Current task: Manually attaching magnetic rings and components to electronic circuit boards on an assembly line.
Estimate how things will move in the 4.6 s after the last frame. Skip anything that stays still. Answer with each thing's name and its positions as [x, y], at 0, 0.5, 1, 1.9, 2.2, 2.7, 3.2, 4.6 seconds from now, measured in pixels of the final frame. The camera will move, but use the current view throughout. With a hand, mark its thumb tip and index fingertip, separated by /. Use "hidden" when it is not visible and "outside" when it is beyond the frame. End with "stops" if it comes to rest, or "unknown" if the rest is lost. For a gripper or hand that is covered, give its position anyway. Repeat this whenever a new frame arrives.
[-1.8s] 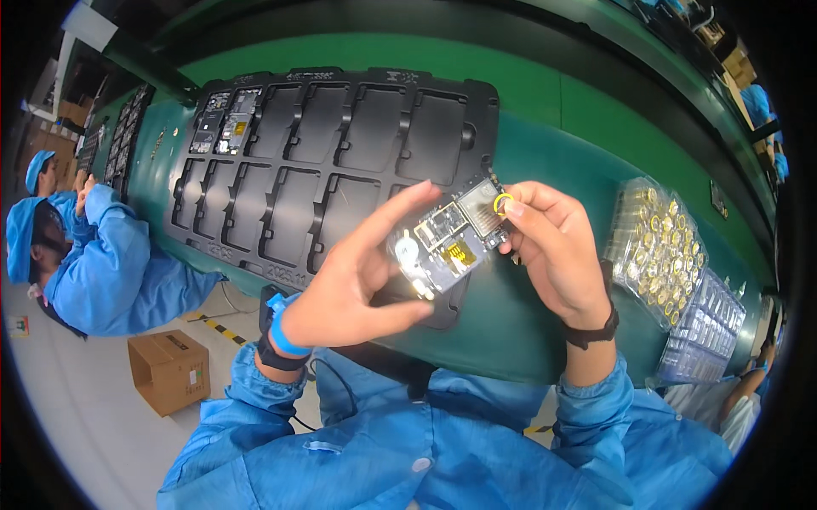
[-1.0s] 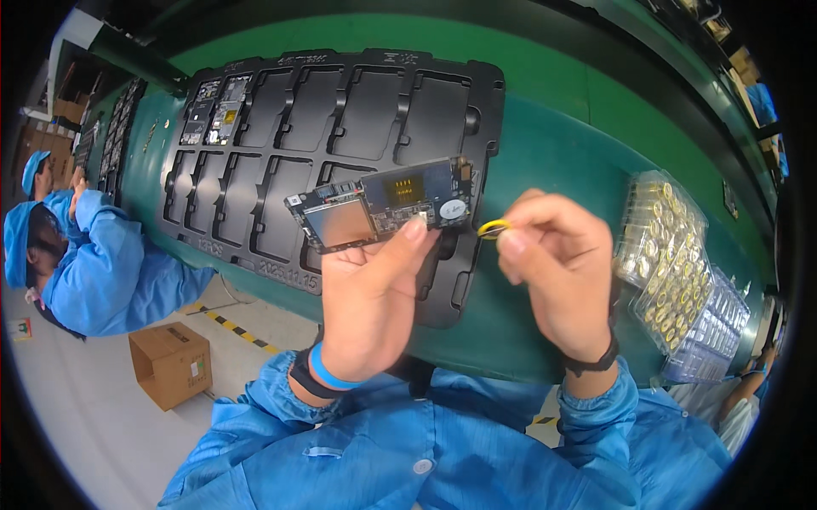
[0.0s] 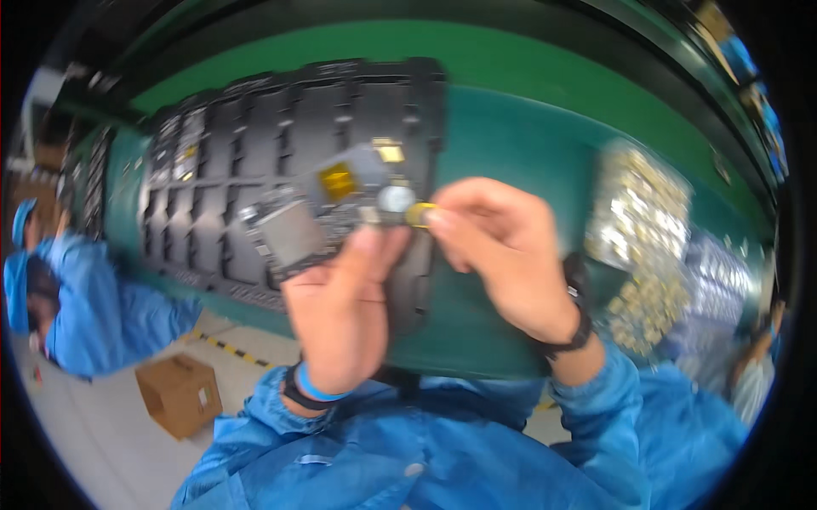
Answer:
dark circuit board with metal shield: [327, 210] [332, 230] [335, 241] [331, 250] [329, 249] [329, 247] [330, 247] [334, 243]
yellow-rimmed coin cell: [423, 215] [428, 227] [429, 233] [423, 250] stops
left hand: [355, 234]/[350, 203] [388, 252]/[375, 222] [403, 258]/[387, 227] [407, 272]/[385, 227] [410, 287]/[374, 230] [406, 282]/[368, 228] [407, 279]/[375, 233] [390, 293]/[366, 233]
right hand: [433, 222]/[425, 214] [439, 232]/[436, 225] [442, 236]/[443, 227] [442, 254]/[441, 236] [438, 257]/[438, 233] [431, 259]/[439, 231] [440, 265]/[429, 240] [444, 258]/[425, 231]

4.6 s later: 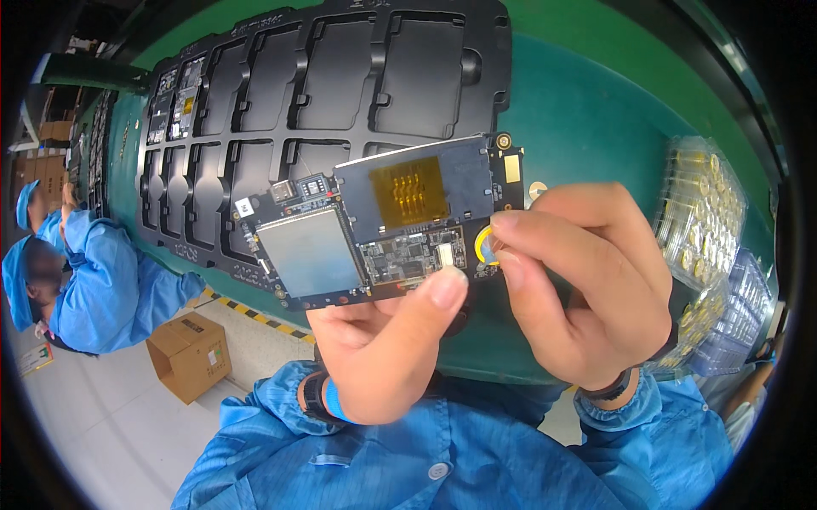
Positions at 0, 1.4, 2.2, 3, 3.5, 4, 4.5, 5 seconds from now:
dark circuit board with metal shield: [375, 223] [374, 237] [394, 269] [334, 265] [349, 312] outside outside hidden
yellow-rimmed coin cell: [493, 245] [495, 254] [553, 281] [481, 286] [541, 353] outside [601, 17] hidden
clear plastic tray of coin cells: [696, 321] [696, 321] [696, 321] [696, 321] [696, 321] [696, 321] [696, 321] [716, 362]
left hand: [450, 299]/[422, 212] [475, 284]/[438, 215] [472, 285]/[445, 227] [429, 230]/[417, 179] [270, 230]/[297, 197] outside outside [701, 268]/[709, 247]
right hand: [520, 254]/[510, 219] [515, 257]/[507, 228] [511, 272]/[535, 220] [510, 217]/[487, 190] [505, 240]/[478, 252] [444, 202]/[429, 202] [429, 209]/[416, 202] [469, 186]/[436, 169]

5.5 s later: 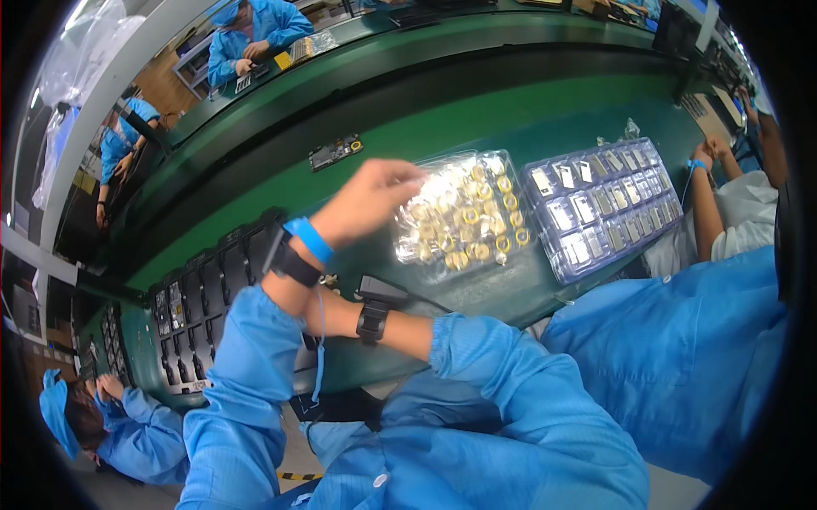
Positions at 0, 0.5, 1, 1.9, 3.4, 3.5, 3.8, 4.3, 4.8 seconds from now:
yellow-rimmed coin cell: [500, 258] [500, 258] [500, 258] [504, 259] [321, 319] [307, 317] [253, 292] [272, 265] [276, 275]
clear plastic tray of coin cells: [462, 217] [433, 199] [434, 196] [433, 198] [427, 197] stops
left hand: [417, 189]/[425, 184] [396, 169]/[404, 166] [390, 167]/[374, 163] [374, 165]/[372, 164] [322, 333]/[317, 302] [316, 334]/[310, 304] [256, 298]/[262, 285] [267, 266]/[279, 260] [272, 277]/[280, 268]
right hand: [286, 311]/[288, 309] [515, 198]/[515, 188] [490, 199]/[492, 178] [501, 261]/[502, 239] [326, 318]/[314, 284] [313, 321]/[300, 288] [269, 288]/[258, 273] [288, 267]/[276, 258] [288, 277]/[284, 269]

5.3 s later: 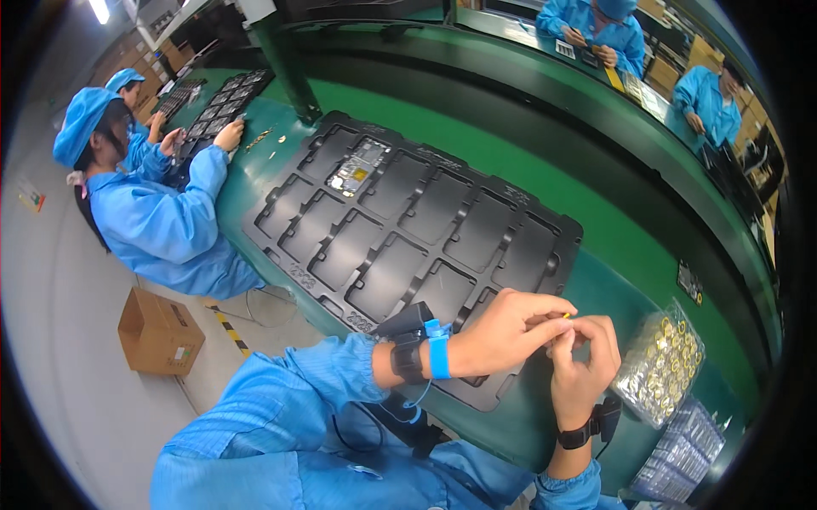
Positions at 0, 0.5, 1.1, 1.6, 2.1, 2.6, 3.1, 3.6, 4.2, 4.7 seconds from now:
dark circuit board with metal shield: [359, 167] [359, 167] [359, 167] [359, 167] [359, 167] [359, 167] [368, 162] [357, 163] [424, 278] [419, 288]
yellow-rimmed coin cell: [566, 317] [525, 345] [444, 422] [435, 391] [428, 364] [421, 340] [481, 314] [463, 305] [477, 312] [476, 311]
small tan adhesive backing: hidden [582, 311] [572, 334] hidden hidden hidden hidden hidden hidden hidden
left hand: [564, 327]/[572, 310] [514, 349]/[524, 335] [454, 428]/[451, 405] [449, 405]/[464, 379] [439, 389]/[442, 369] [406, 342]/[399, 311] [363, 170]/[351, 165] [358, 164]/[342, 158] [423, 290]/[426, 266] [437, 312]/[431, 276]
right hand: [566, 331]/[573, 327] [591, 327]/[589, 323] [582, 340]/[594, 340] [470, 401]/[473, 393] [446, 386]/[447, 390] [433, 339]/[436, 342] [482, 320]/[485, 317] [467, 311]/[470, 313] [480, 323]/[481, 315] [486, 317]/[485, 311]

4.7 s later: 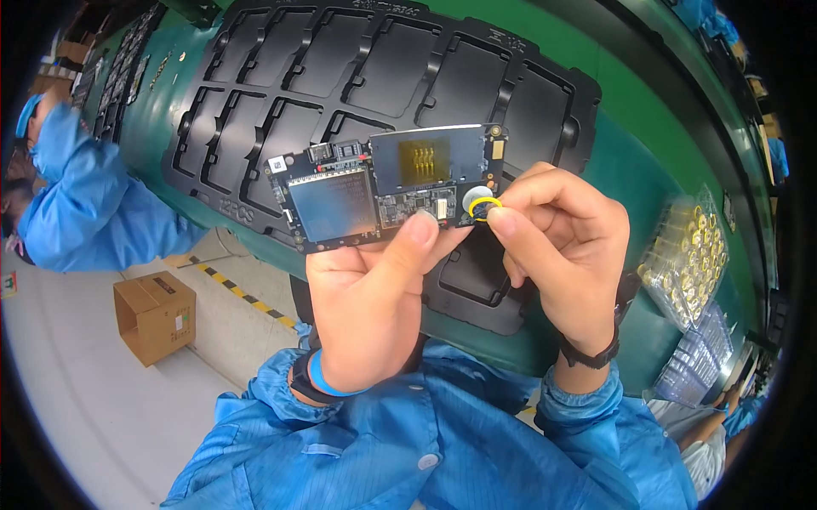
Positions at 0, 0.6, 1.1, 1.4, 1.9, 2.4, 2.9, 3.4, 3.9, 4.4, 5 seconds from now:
dark circuit board with metal shield: [387, 189] [380, 207] [376, 209] [374, 214] [373, 219] [371, 217] [369, 213] [369, 222] [373, 228] [389, 239] [411, 238]
yellow-rimmed coin cell: [485, 208] [476, 214] [474, 216] [472, 220] [469, 222] [466, 226] [464, 225] [464, 231] [474, 249] [482, 255] [496, 252]
left hand: [424, 223]/[402, 163] [450, 241]/[425, 191] [447, 243]/[425, 191] [458, 249]/[438, 198] [460, 245]/[442, 201] [459, 245]/[430, 195] [454, 245]/[423, 190] [457, 258]/[425, 200] [462, 266]/[437, 212] [467, 262]/[447, 218] [479, 267]/[466, 219]
right hand: [501, 216]/[499, 208] [493, 225]/[494, 219] [498, 225]/[502, 216] [497, 227]/[501, 221] [495, 235]/[503, 228] [492, 232]/[491, 208] [488, 238]/[483, 207] [491, 243]/[488, 215] [505, 255]/[511, 202] [498, 260]/[510, 201] [504, 254]/[509, 220]

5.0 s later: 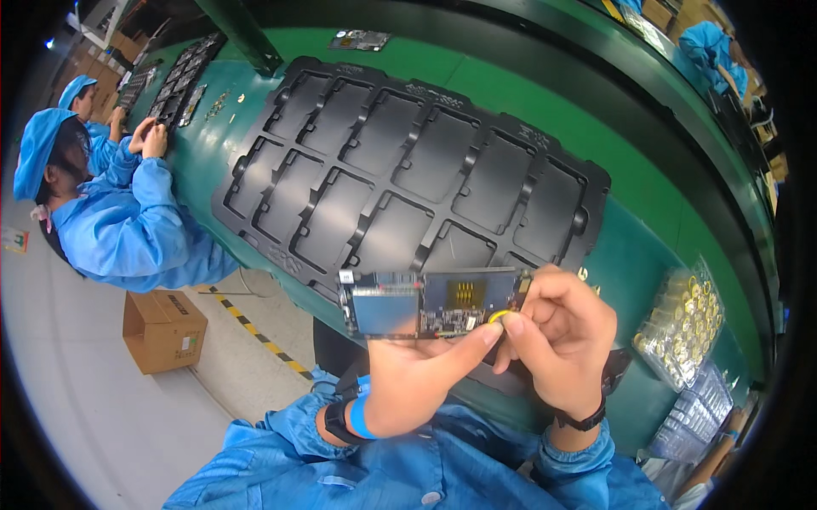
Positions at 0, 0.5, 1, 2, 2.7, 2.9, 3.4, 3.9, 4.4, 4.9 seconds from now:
dark circuit board with metal shield: [434, 303] [441, 291] [507, 317] [614, 506] outside [595, 506] [746, 242] [701, 231] [736, 271] [736, 271]
yellow-rimmed coin cell: [502, 319] [502, 306] [531, 315] [630, 415] [613, 433] [609, 415] [737, 260] [738, 276] [739, 291] [739, 291]
left hand: [487, 330]/[480, 291] [470, 338]/[456, 279] [505, 338]/[511, 294] [581, 439]/[584, 376] [563, 459]/[561, 413] [564, 437]/[559, 392] [601, 351]/[606, 300] [601, 376]/[611, 361] [580, 357]/[591, 330] [381, 355]/[392, 325]
right hand: [508, 320]/[514, 294] [513, 309]/[516, 288] [552, 329]/[555, 317] [649, 451]/[650, 425] [631, 463]/[624, 454] [630, 443]/[623, 433] [743, 271]/[739, 274] [702, 245]/[703, 247] [681, 299]/[688, 286] [678, 297]/[680, 292]

